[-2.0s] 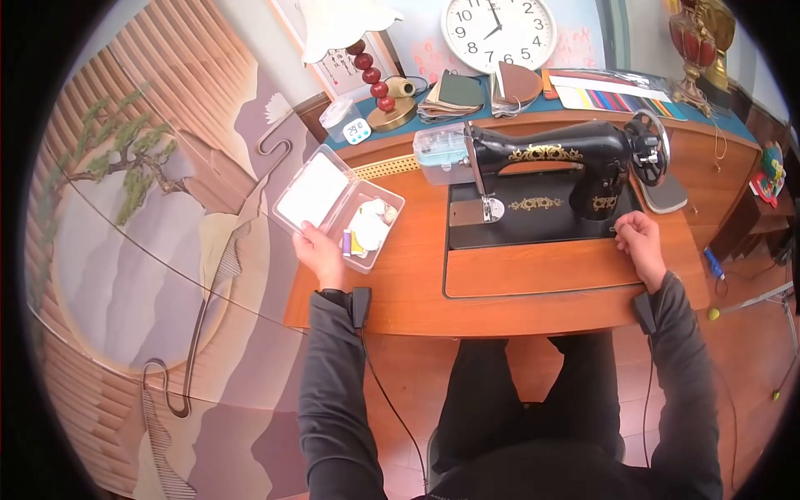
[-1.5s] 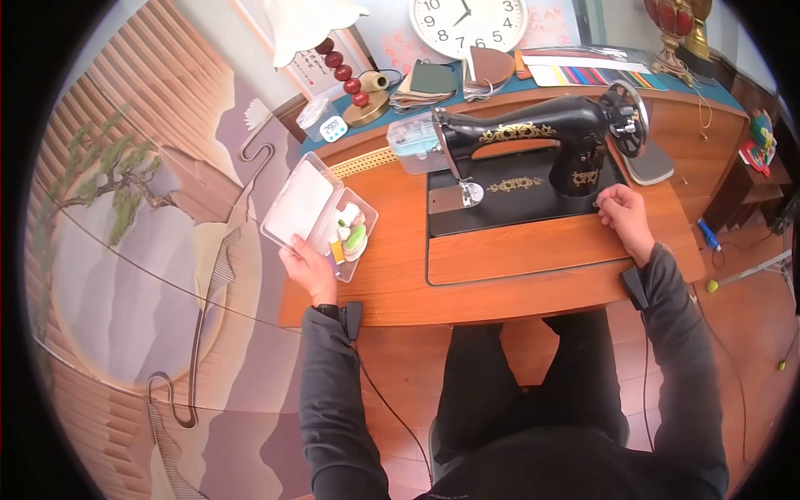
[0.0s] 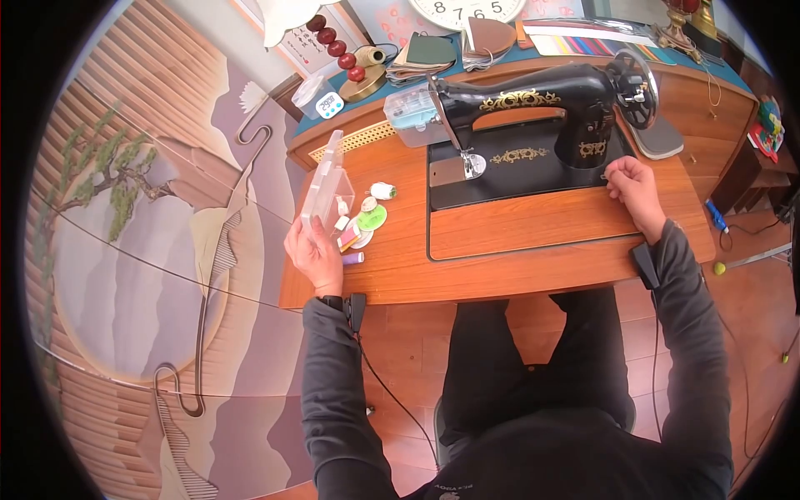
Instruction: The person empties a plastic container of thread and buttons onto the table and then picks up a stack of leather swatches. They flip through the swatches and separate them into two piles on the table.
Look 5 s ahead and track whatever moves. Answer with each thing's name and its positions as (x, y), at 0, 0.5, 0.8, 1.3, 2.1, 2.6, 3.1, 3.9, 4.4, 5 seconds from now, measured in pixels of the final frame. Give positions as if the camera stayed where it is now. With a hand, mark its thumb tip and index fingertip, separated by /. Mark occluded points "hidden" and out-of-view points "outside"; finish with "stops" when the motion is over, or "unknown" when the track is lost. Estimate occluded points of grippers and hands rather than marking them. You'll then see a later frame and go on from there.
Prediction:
large clear plastic box with hinged lid: (328, 194) (313, 194) (297, 188) (336, 159) (356, 163) (359, 154) (358, 144) (352, 148) stops
small clear compartment box: (411, 102) (411, 102) (411, 102) (411, 102) (411, 102) (411, 102) (411, 102) (420, 98) (381, 121) (427, 226)
left hand: (318, 221)/(311, 218) (302, 218)/(301, 215) (286, 209)/(286, 208) (304, 159)/(316, 166) (333, 170)/(310, 145) (344, 175)/(336, 160) (346, 165)/(337, 150) (422, 113)/(407, 89) (383, 139)/(370, 120) (430, 248)/(408, 220)

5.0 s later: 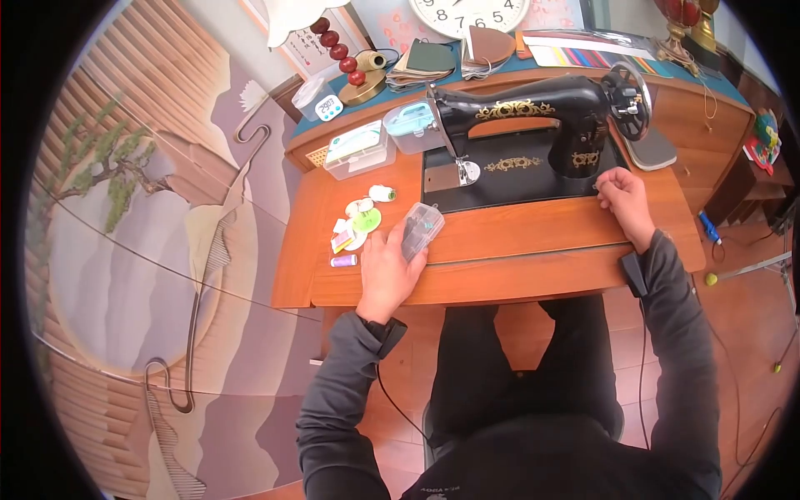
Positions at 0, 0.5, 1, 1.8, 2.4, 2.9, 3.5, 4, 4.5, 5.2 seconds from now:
small clear compartment box: (420, 230) (404, 239) (390, 241) (381, 232) (376, 228) (386, 213) (376, 215) (373, 217) (351, 204) (312, 247)
bunch of assorted buttons: (416, 236) (399, 239) (384, 242) (378, 229) (374, 224) (399, 235) stops
left hand: (422, 252)/(402, 223) (381, 235)/(374, 231) (357, 237)/(359, 235) (358, 236)/(360, 228) (362, 235)/(358, 227) (377, 230)/(370, 216) (362, 231)/(361, 213) (358, 232)/(355, 216) (340, 226)/(337, 213) (294, 256)/(301, 251)
right hand: (600, 184)/(599, 184) (598, 183)/(597, 184) (434, 226)/(437, 225) (408, 222)/(404, 212) (404, 237)/(402, 212) (407, 242)/(403, 213) (407, 232)/(406, 212) (460, 264)/(460, 240) (441, 255)/(447, 245) (404, 231)/(413, 230)

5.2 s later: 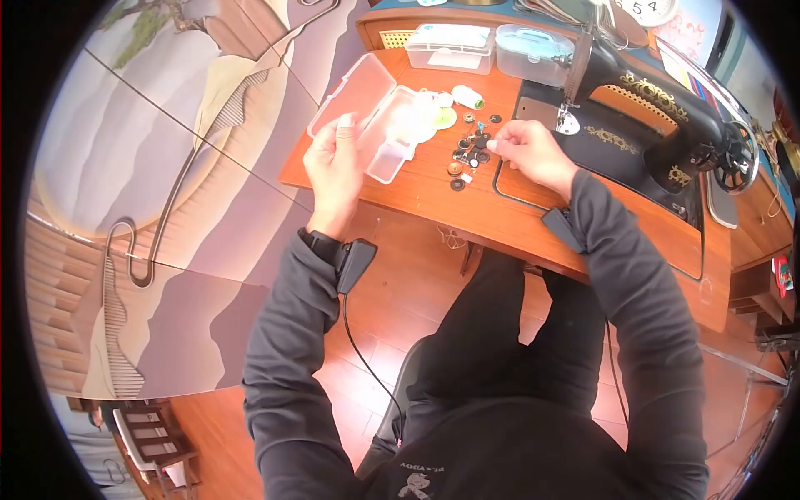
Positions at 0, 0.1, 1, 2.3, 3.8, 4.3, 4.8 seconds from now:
small clear compartment box: (375, 119) (358, 120) (394, 85) (419, 82) (535, 34) stops
left hand: (347, 121)/(356, 119) (331, 122)/(342, 122) (377, 77)/(379, 78) (405, 102)/(407, 81) (446, 65)/(435, 35) (432, 171)/(406, 102) (443, 147)/(425, 113)
right hand: (489, 147)/(497, 151) (491, 154)/(501, 153) (484, 186)/(510, 165) (485, 179)/(510, 163) (487, 175)/(508, 164) (484, 171)/(510, 163) (461, 115)/(470, 95)

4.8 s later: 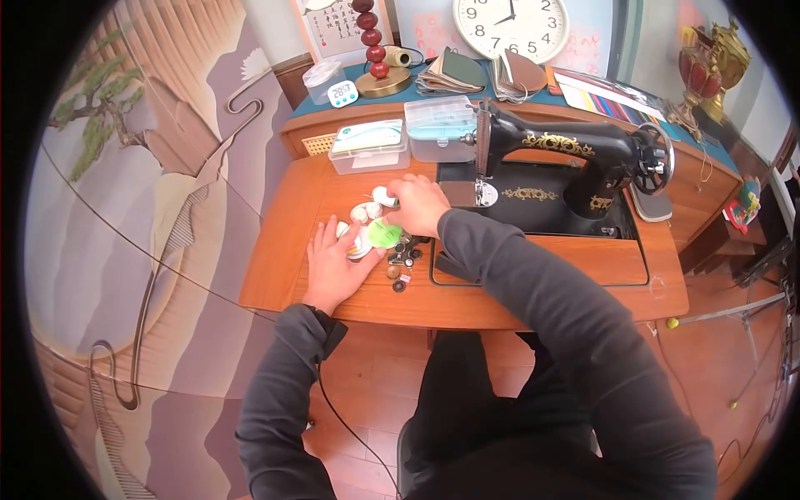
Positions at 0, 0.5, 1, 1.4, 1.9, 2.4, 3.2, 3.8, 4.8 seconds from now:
left hand: (378, 253)/(356, 224) (367, 243)/(352, 222) (367, 247)/(360, 225) (367, 247)/(351, 217) (402, 283)/(391, 251) (412, 283)/(413, 255) (406, 278)/(390, 246) (405, 277)/(397, 242) (443, 210)/(430, 202)
right hand: (388, 219)/(392, 197) (374, 211)/(374, 190) (397, 231)/(401, 220) (426, 213)/(422, 203) (437, 255)/(431, 231) (429, 237)/(420, 214) (422, 222)/(417, 218) (475, 242)/(473, 238) (581, 220)/(578, 226)

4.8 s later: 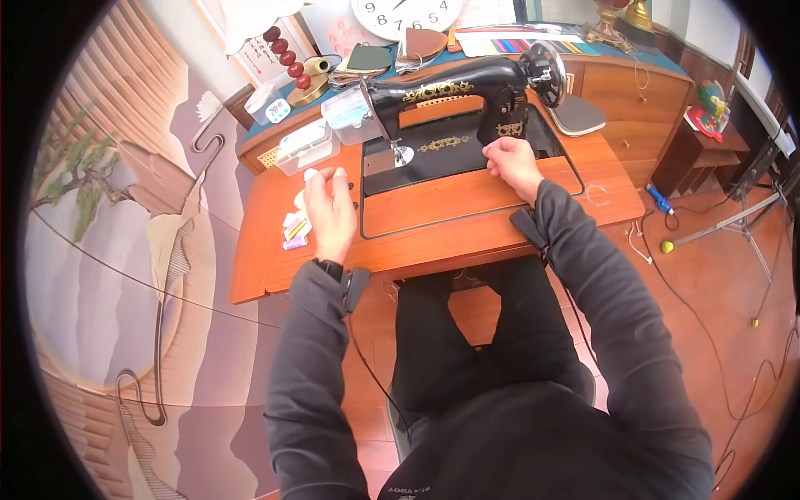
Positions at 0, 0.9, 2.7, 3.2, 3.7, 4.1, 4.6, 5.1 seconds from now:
left hand: (342, 173)/(335, 171) (387, 171)/(384, 182) (398, 176)/(390, 190) (398, 175)/(390, 190) (398, 174)/(391, 189) (398, 174)/(391, 188) (397, 175)/(391, 191) (390, 173)/(387, 188)
right hand: (485, 149)/(485, 156) (478, 157)/(480, 162) (437, 158)/(441, 162) (457, 123)/(455, 136) (452, 131)/(454, 145) (450, 131)/(454, 146) (534, 16)/(540, 30) (554, 51)/(557, 69)

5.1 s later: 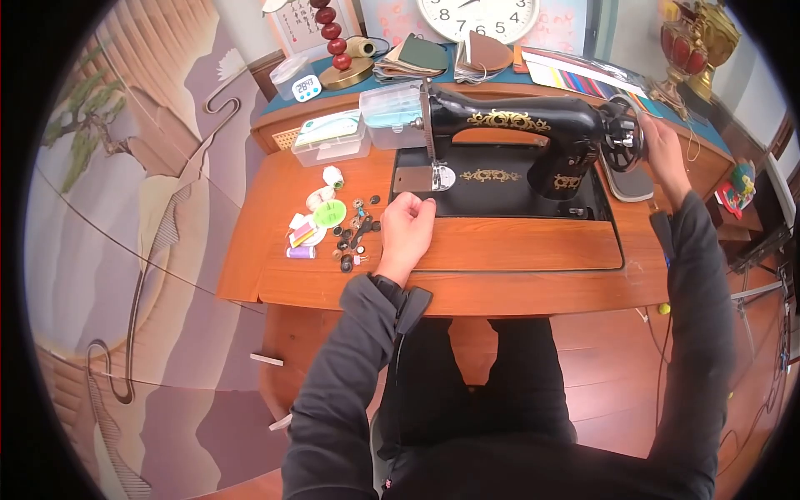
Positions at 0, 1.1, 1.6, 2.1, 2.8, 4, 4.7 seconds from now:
dark grey leather swatch: (631, 182) (631, 182) (631, 182) (631, 182) (631, 182) (665, 172) (636, 187)
right hand: (641, 115)/(634, 133) (649, 140)/(641, 148) (635, 177)/(635, 186) (640, 136)/(636, 150) (643, 161)/(643, 163) (689, 155)/(689, 155) (635, 198)/(637, 194)

